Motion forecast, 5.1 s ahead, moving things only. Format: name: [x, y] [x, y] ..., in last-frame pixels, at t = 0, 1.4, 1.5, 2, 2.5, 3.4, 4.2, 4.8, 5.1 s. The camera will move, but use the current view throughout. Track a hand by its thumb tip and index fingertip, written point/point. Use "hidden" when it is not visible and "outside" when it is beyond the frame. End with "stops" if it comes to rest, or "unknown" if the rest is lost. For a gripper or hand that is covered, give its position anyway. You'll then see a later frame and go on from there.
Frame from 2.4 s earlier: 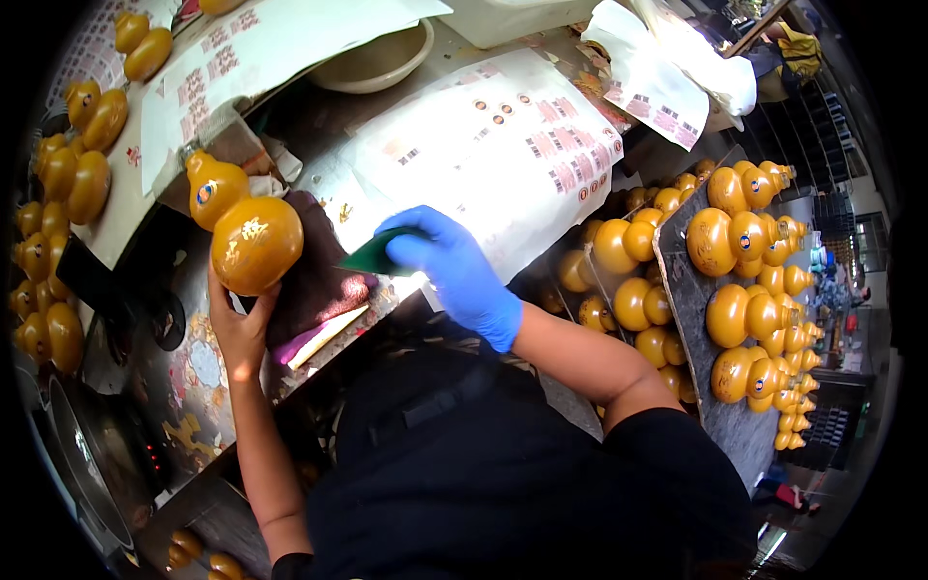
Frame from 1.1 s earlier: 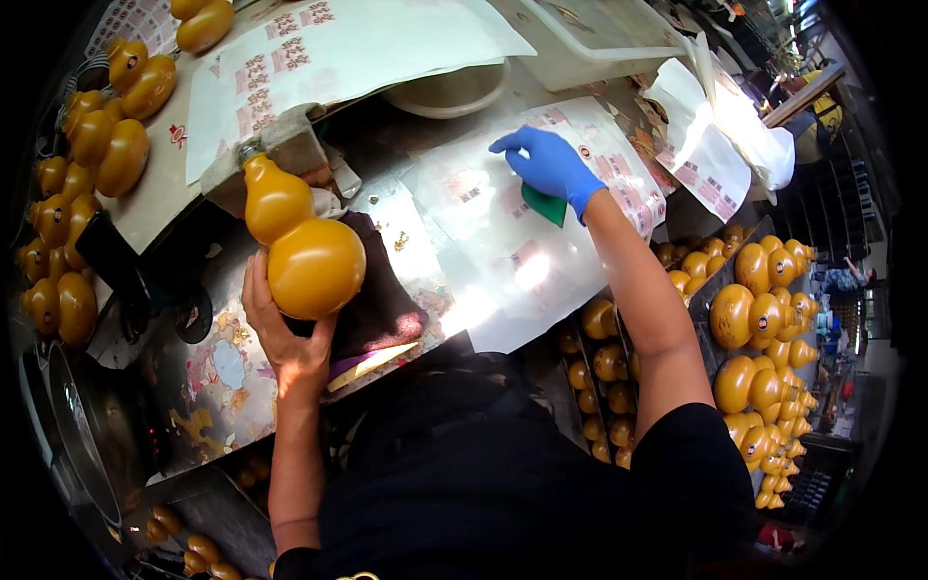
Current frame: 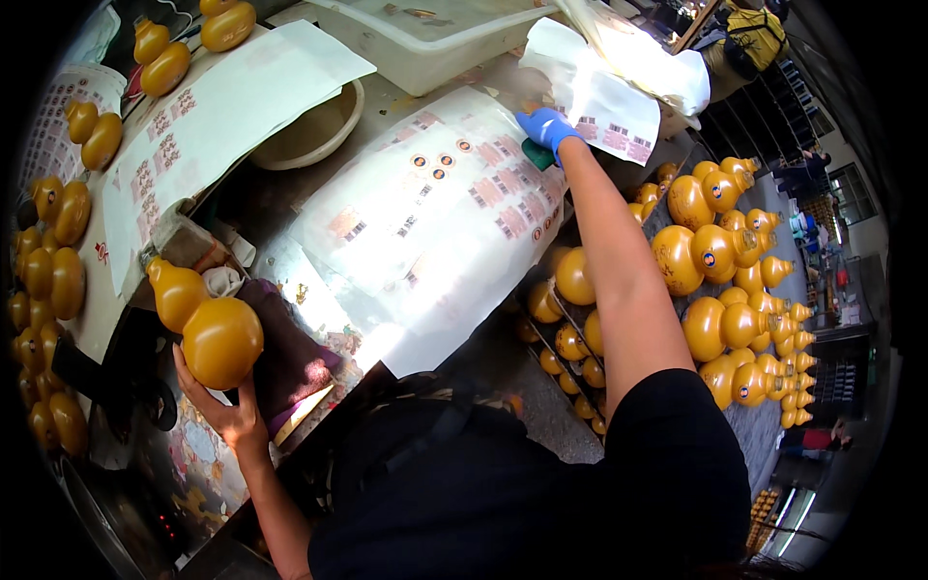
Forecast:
green squeegee card: [538, 154] [344, 306] [304, 323] [259, 286] [334, 339] [339, 354] stops
barcode decal label: hidden [235, 328] [221, 366] [225, 355] [232, 343] stops
left hand: [239, 367]/[176, 347] [257, 364]/[183, 341] [258, 366]/[184, 342] [217, 362]/[182, 323] [224, 363]/[191, 327] [210, 353]/[194, 318] [219, 365]/[193, 325] [224, 366]/[190, 324] [227, 368]/[190, 325]
right hand: [513, 115]/[530, 116] [252, 328]/[176, 280] [234, 352]/[156, 345] [190, 335]/[143, 294] [224, 331]/[241, 290] [242, 352]/[235, 302] [247, 335]/[240, 291] [244, 354]/[233, 300] [241, 349]/[235, 302]

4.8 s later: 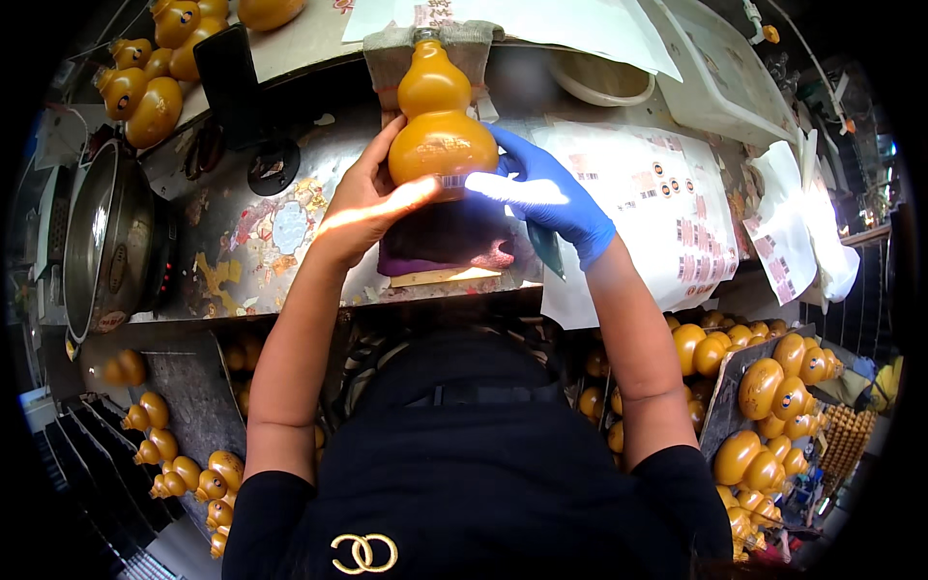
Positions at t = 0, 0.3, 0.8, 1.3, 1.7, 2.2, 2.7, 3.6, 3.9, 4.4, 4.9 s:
green squeegee card: [545, 248] [545, 249] [537, 250] [540, 240] [543, 249] [548, 203] [485, 179] [493, 244] [502, 211] [499, 178] [508, 170]
left hand: [438, 175]/[408, 120] [439, 179]/[407, 121] [437, 168]/[406, 123] [433, 155]/[413, 125] [425, 159]/[405, 121] [433, 182]/[405, 117] [435, 189]/[399, 115] [436, 144]/[414, 120] [421, 141]/[411, 120] [425, 154]/[402, 116] [436, 133]/[410, 99]
right hand: [466, 182]/[469, 137] [467, 176]/[470, 140] [463, 174]/[473, 140] [469, 141]/[468, 151] [472, 155]/[472, 134] [575, 126]/[522, 139] [477, 195]/[501, 181] [484, 186]/[477, 169] [521, 144]/[500, 138] [490, 178]/[513, 153] [500, 169]/[515, 142]

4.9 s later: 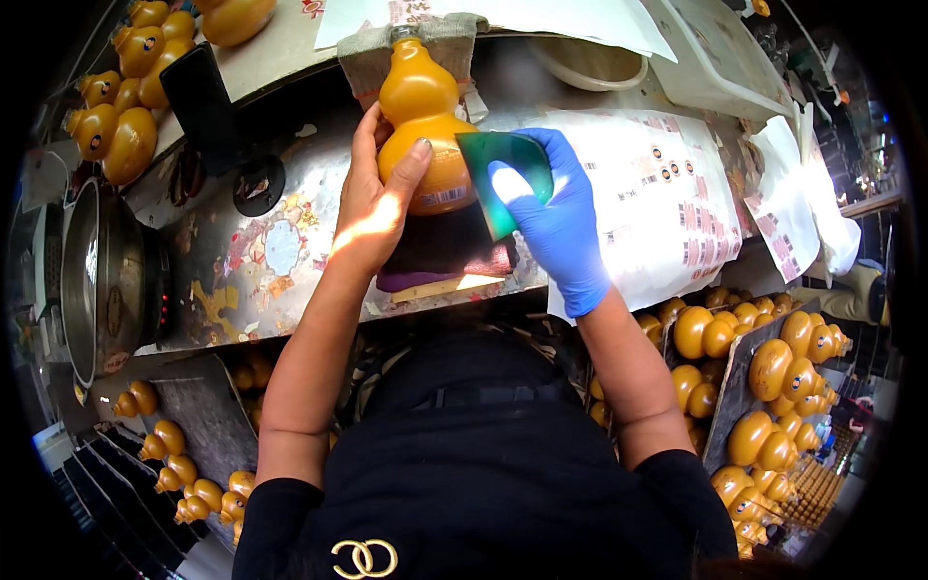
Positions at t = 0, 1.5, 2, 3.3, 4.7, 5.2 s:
yellow gourd-shaped bottle: [426, 135] [436, 138] [430, 132] [430, 131] [163, 418] [163, 404]
green squeegee card: [503, 174] [427, 245] [428, 148] [458, 231] [371, 174] [330, 181]
left hand: [424, 142]/[393, 103] [391, 140]/[390, 103] [367, 137]/[386, 110] [368, 130]/[377, 112] [144, 423]/[147, 431] [121, 408]/[123, 416]
right hand: [496, 174]/[508, 143] [438, 258]/[410, 245] [442, 156]/[432, 110] [483, 259]/[460, 250] [374, 165]/[368, 141] [319, 168]/[324, 149]

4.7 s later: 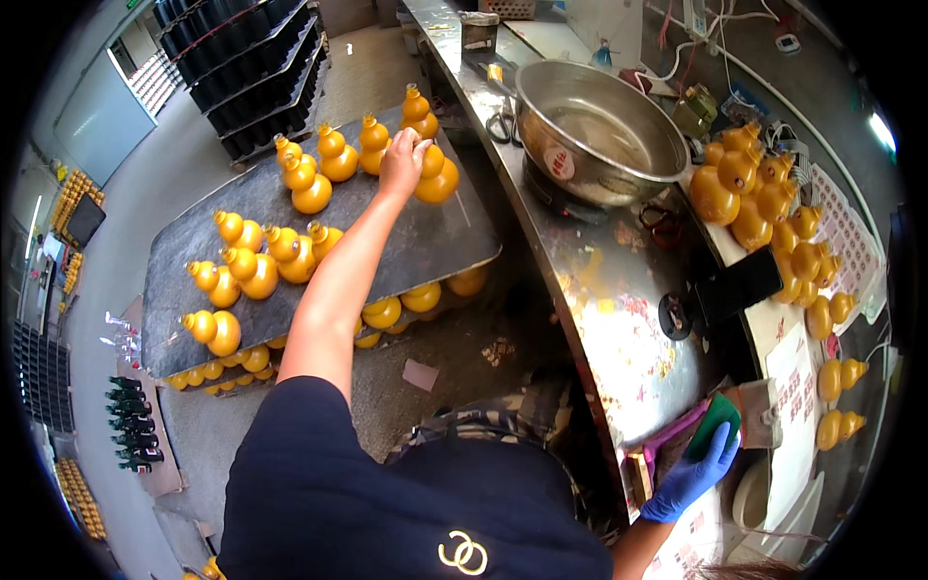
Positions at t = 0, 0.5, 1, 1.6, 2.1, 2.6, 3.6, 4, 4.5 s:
yellow gourd-shaped bottle: [419, 116] [419, 116] [417, 128] [537, 10] [628, 117] [622, 124] [751, 313] [730, 447] [731, 455]
green squeegee card: [713, 425] [713, 403] [716, 428] [715, 419] [708, 518] [697, 533] [667, 523] [672, 506] [649, 531]
left hand: [429, 143]/[417, 143] [426, 104]/[414, 104] [417, 103]/[411, 101] outside [628, 115]/[634, 110] [632, 129]/[633, 124] [816, 241]/[804, 246] [743, 421]/[770, 394] [726, 484]/[762, 463]
right hand: [724, 430]/[729, 417] [727, 402]/[726, 392] [727, 428]/[728, 418] [707, 426]/[725, 414] [713, 527]/[719, 517] [700, 542]/[706, 533] [708, 486]/[719, 470] [712, 464]/[730, 456] [696, 503]/[713, 500]

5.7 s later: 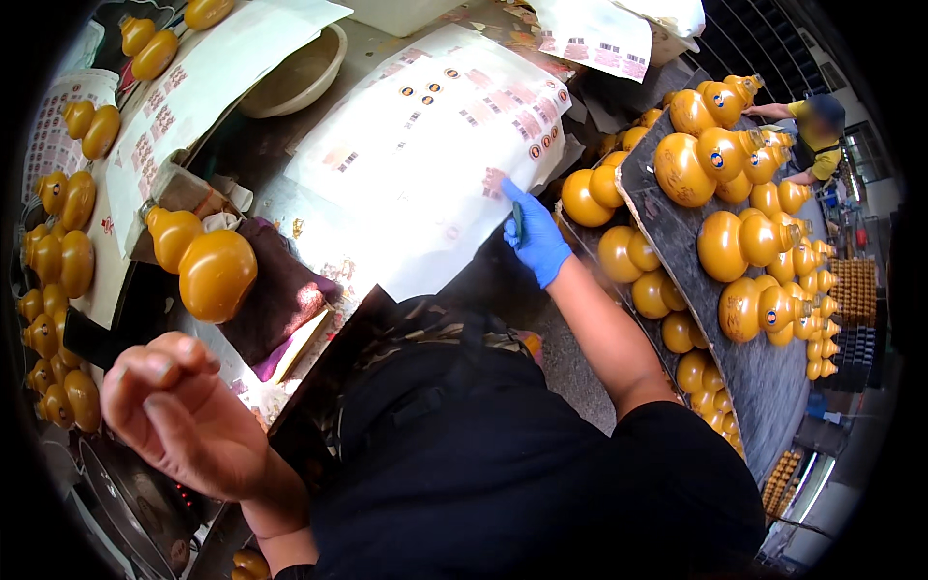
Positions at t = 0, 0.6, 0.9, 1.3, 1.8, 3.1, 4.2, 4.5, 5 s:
green squeegee card: [518, 222] [534, 247] [416, 243] [291, 271] [273, 271] [318, 272] [262, 265] [293, 284] [293, 285]
barcode decal label: [494, 183] [527, 209] [348, 201] [218, 258] [223, 270] [233, 272] stops
left hand: [156, 418]/[128, 359] [187, 327]/[169, 307] [265, 308]/[169, 284] [257, 301]/[178, 273] [218, 291]/[183, 267] [218, 295]/[190, 268] [223, 297]/[190, 266] stops
right hand: [506, 184]/[509, 195] [538, 203]/[531, 209] [359, 197]/[362, 196] [220, 251]/[227, 248] [207, 262]/[203, 234] [234, 270]/[237, 227] [259, 255]/[261, 239] [236, 276]/[250, 230] [241, 275]/[250, 232]

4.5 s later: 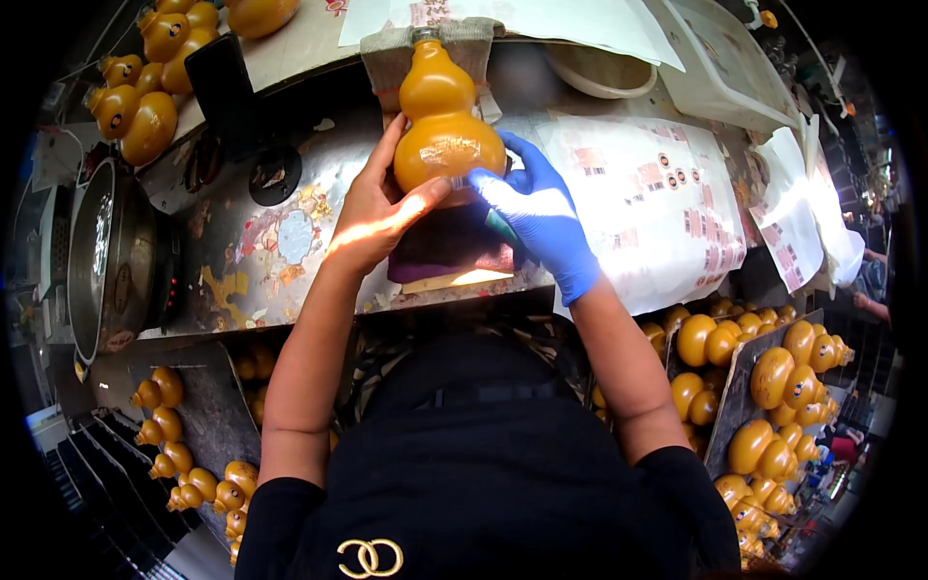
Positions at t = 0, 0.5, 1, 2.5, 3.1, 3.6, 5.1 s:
green squeegee card: [503, 228] [501, 227] [488, 198] [534, 203] [523, 231] [497, 173] [457, 120]
left hand: [449, 181]/[412, 119] [450, 185]/[411, 118] [445, 183]/[411, 121] [436, 129]/[415, 97] [437, 153]/[399, 110] [435, 163]/[394, 111] [378, 143]/[398, 121]
right hand: [471, 177]/[492, 146] [473, 179]/[490, 148] [480, 205]/[496, 180] [481, 122]/[468, 143] [480, 152]/[469, 143] [494, 180]/[513, 144] [456, 122]/[441, 85]

